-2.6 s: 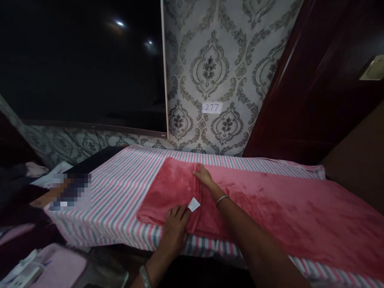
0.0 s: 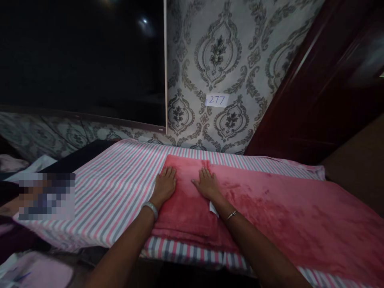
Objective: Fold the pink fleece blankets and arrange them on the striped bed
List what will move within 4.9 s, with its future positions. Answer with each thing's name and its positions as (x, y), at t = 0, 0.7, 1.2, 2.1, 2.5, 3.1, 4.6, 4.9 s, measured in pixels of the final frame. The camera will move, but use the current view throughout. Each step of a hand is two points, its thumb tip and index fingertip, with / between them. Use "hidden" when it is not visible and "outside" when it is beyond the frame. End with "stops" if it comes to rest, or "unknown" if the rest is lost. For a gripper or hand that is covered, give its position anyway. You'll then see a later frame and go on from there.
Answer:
pink fleece blanket: (261, 211) (262, 211) (260, 211) (268, 216) (270, 214) (272, 218) (242, 207) (231, 201)
left hand: (175, 178)/(175, 170) (176, 178)/(177, 170) (179, 168)/(180, 162) (174, 186)/(177, 174) (173, 198)/(175, 184) (179, 214)/(182, 199) (154, 220)/(148, 214) (154, 224)/(149, 215)
right hand: (193, 180)/(199, 170) (208, 168)/(207, 163) (183, 169)/(182, 162) (182, 190)/(188, 176) (187, 210)/(191, 192) (195, 241)/(191, 218) (172, 173)/(161, 166) (169, 174)/(156, 170)

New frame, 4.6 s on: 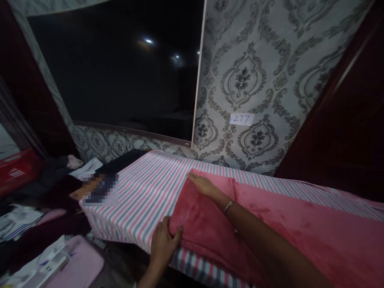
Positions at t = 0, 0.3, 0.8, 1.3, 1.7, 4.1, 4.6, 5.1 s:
pink fleece blanket: (273, 232) (259, 222) (220, 204) (201, 185) (208, 197) (211, 195) (232, 205) (236, 202)
left hand: (179, 225)/(172, 219) (178, 229)/(173, 221) (194, 237)/(190, 222) (135, 187)/(128, 181) (136, 207)/(135, 195) unknown
right hand: (196, 183)/(186, 176) (193, 184)/(181, 179) (212, 174)/(209, 168) (172, 151)/(168, 140) (172, 187)/(171, 180) outside outside outside

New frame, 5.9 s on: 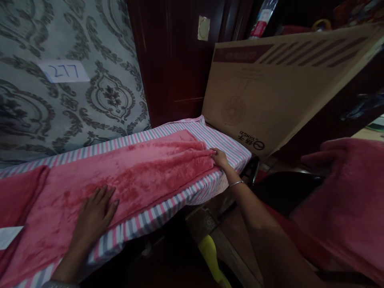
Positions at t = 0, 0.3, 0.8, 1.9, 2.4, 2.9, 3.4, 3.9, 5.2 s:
pink fleece blanket: (99, 188) (100, 189) (101, 188) (87, 200) (94, 195) (99, 192) (95, 192) (88, 198) (101, 184)
left hand: (115, 202)/(114, 189) (115, 203)/(114, 189) (115, 202)/(114, 190) (71, 213)/(61, 204) unknown
right hand: (212, 156)/(209, 150) (212, 155)/(211, 156) (211, 156)/(214, 160) (214, 161)/(216, 161) unknown

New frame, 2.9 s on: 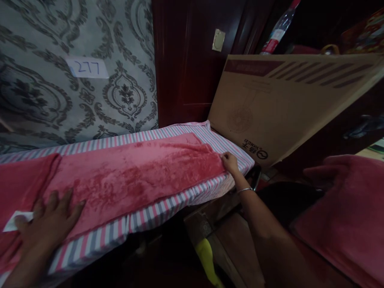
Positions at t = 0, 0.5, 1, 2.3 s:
pink fleece blanket: (105, 184) (102, 184) (96, 188) (108, 177)
right hand: (220, 158)/(219, 160) (207, 166)/(206, 157) (198, 169)/(196, 159) (193, 132)/(191, 131)

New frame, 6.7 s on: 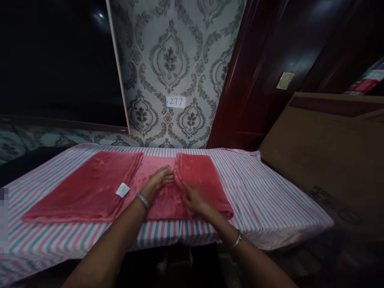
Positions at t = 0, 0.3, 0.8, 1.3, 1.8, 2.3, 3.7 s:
left hand: (173, 169)/(172, 167) (184, 167)/(180, 160) (177, 166)/(175, 159) (175, 168)/(173, 155) (173, 164)/(169, 155) (180, 174)/(177, 165) (172, 170)/(170, 164)
right hand: (183, 199)/(179, 182) (183, 212)/(182, 192) (175, 217)/(166, 197) (176, 217)/(165, 199) (171, 205)/(169, 192) (182, 203)/(181, 188) (193, 166)/(193, 161)

